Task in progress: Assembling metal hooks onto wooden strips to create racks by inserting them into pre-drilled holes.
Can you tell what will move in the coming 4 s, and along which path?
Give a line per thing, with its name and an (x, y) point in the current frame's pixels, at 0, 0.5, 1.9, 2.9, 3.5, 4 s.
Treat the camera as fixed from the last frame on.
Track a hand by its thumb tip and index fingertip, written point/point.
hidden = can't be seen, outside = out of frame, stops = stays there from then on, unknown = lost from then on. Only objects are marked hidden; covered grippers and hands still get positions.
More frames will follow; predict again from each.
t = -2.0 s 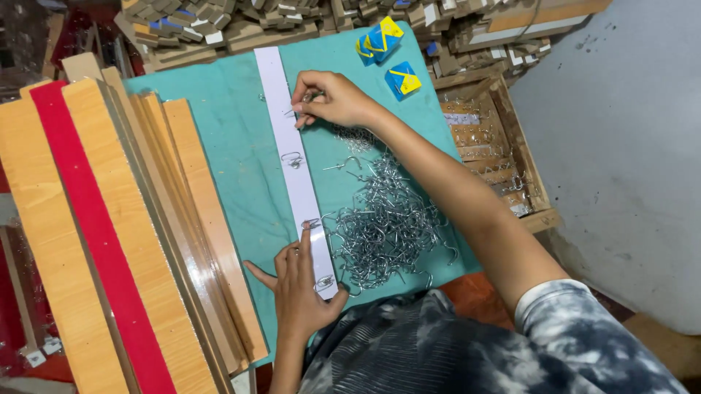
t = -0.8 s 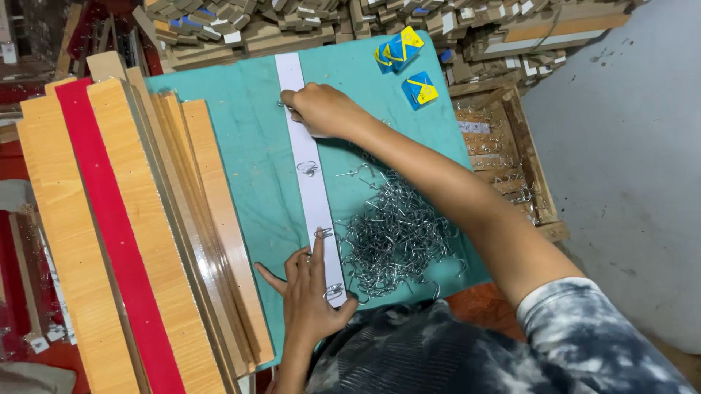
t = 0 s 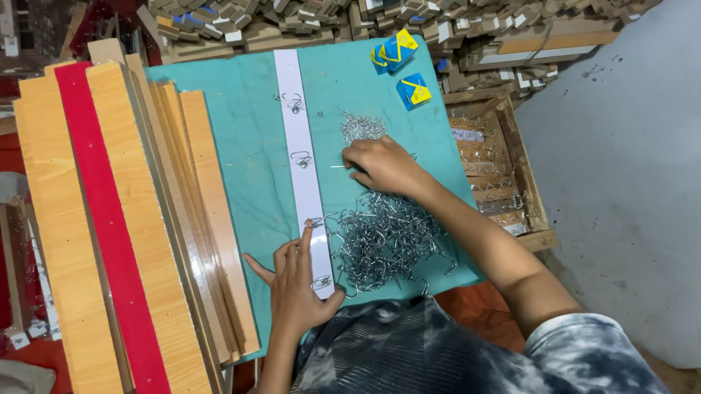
white wooden strip: (303, 173) (305, 178) (309, 180) (404, 175) (485, 252) (514, 240)
metal hook: (294, 104) (294, 104) (294, 104) (464, 110) (584, 239) (608, 230)
metal hook: (344, 166) (327, 122) hidden (499, 64) (621, 225) (628, 222)
left hand: (345, 287)/(308, 225) (345, 291)/(309, 229) (346, 297)/(312, 232) (346, 298)/(311, 225) (401, 299)/(398, 249) (483, 269)/(487, 235)
right hand: (354, 175)/(351, 164) (338, 126)/(334, 128) (306, 62)/(298, 71) (458, 114)/(442, 110) (563, 239)/(534, 222) (581, 232)/(566, 222)

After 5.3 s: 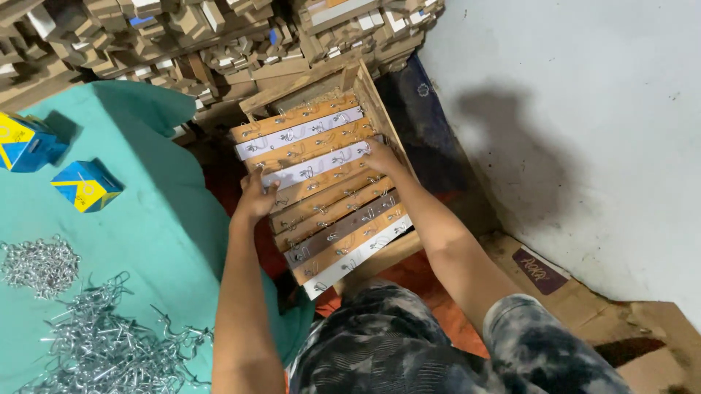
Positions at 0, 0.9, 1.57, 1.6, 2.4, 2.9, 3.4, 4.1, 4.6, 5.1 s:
left hand: (277, 183)/(261, 170) (311, 225)/(289, 186) outside outside outside outside outside outside outside outside
right hand: (361, 154)/(360, 140) (315, 229)/(312, 215) (139, 317)/(130, 301) (113, 333)/(110, 313) outside outside outside outside outside outside

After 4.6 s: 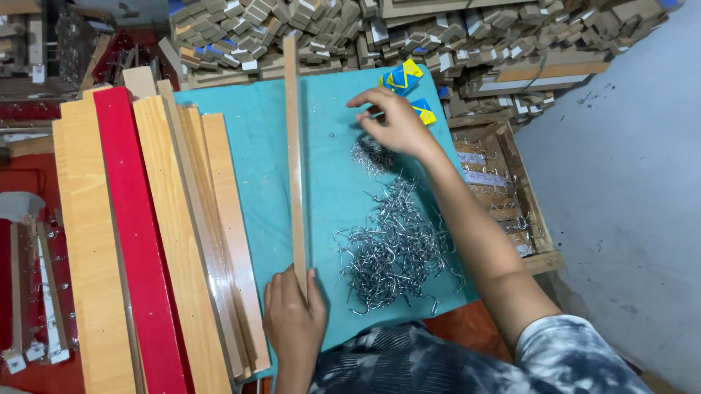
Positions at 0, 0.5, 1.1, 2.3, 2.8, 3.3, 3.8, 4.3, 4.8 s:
light wood-grain strip: (296, 170) (301, 183) (307, 188) (302, 175) stops
small screw eye: hidden hidden (347, 134) (300, 117) stops
left hand: (309, 273)/(302, 271) (316, 269)/(302, 254) (330, 275)/(306, 252) (322, 267)/(303, 232) stops
right hand: (361, 118)/(349, 107) (355, 138)/(357, 135) (355, 134)/(351, 134) (301, 115)/(308, 119) (296, 137)/(301, 111) (296, 116)/(312, 119) (300, 121)/(287, 102) (298, 115)/(312, 122) (296, 120)/(306, 118)

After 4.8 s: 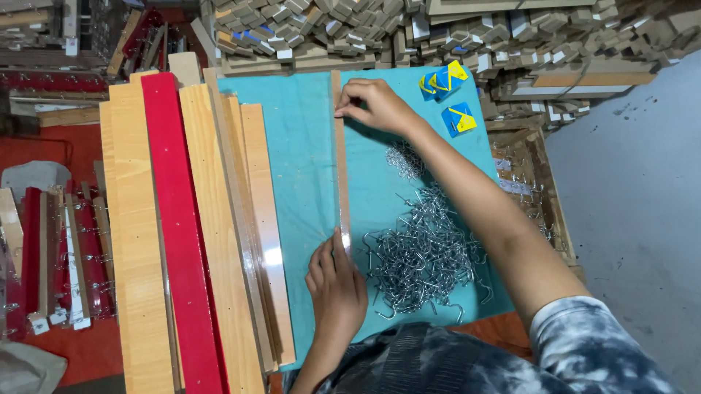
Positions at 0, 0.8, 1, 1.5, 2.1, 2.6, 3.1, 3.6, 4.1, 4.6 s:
right hand: (335, 114)/(345, 112) (333, 114)/(346, 111) (337, 111)/(346, 114) (334, 114)/(351, 109) (337, 114)/(345, 113) (342, 112)/(342, 108) (333, 113)/(346, 111) (341, 112)/(351, 116) (345, 106)/(328, 108) (332, 115)/(345, 113)

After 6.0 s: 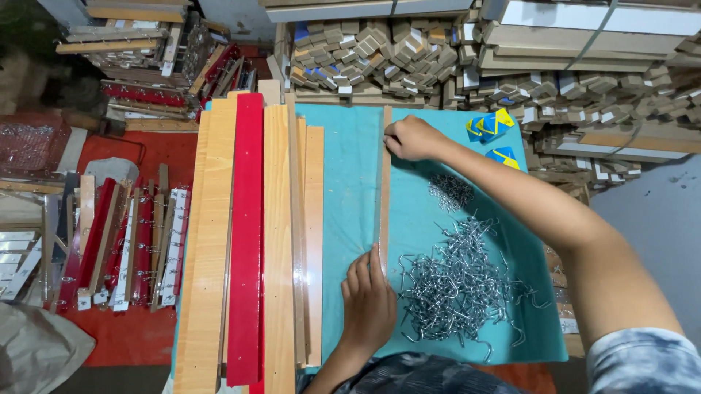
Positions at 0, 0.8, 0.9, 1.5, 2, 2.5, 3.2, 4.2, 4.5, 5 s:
small screw eye: (386, 138) (379, 129) (377, 123) stops
small screw eye: hidden hidden hidden hidden hidden (390, 230) (378, 255) stops
left hand: (385, 284)/(377, 247) (384, 274)/(372, 242) (384, 267)/(372, 236) (390, 268)/(372, 232) (395, 306)/(373, 263) (395, 297)/(370, 254) (380, 290)/(371, 255) stops
right hand: (386, 139)/(400, 147) (414, 139)/(410, 126) (415, 139)/(412, 129) (435, 138)/(435, 131) (402, 139)/(404, 138) (392, 233)/(390, 226) (380, 255)/(381, 254) (372, 257)/(378, 257) (373, 262)/(377, 256) (372, 259)/(380, 262)

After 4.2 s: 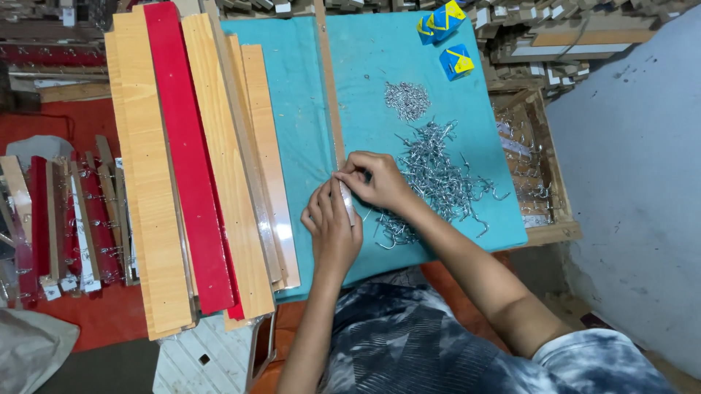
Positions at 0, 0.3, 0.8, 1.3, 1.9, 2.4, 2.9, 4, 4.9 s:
left hand: (351, 212)/(337, 178) (352, 213)/(336, 180) (351, 213)/(337, 179) (351, 213)/(336, 177) (352, 213)/(337, 178) (352, 214)/(338, 178) (352, 215)/(338, 181) (353, 216)/(342, 177) (339, 211)/(316, 179)
right hand: (337, 178)/(344, 176) (339, 182)/(342, 176) (338, 179)/(346, 180) (342, 180)/(345, 179) (343, 182)/(344, 178) (345, 184)/(344, 178) (342, 184)/(348, 177) (342, 177)/(351, 180) (382, 149)/(383, 143)

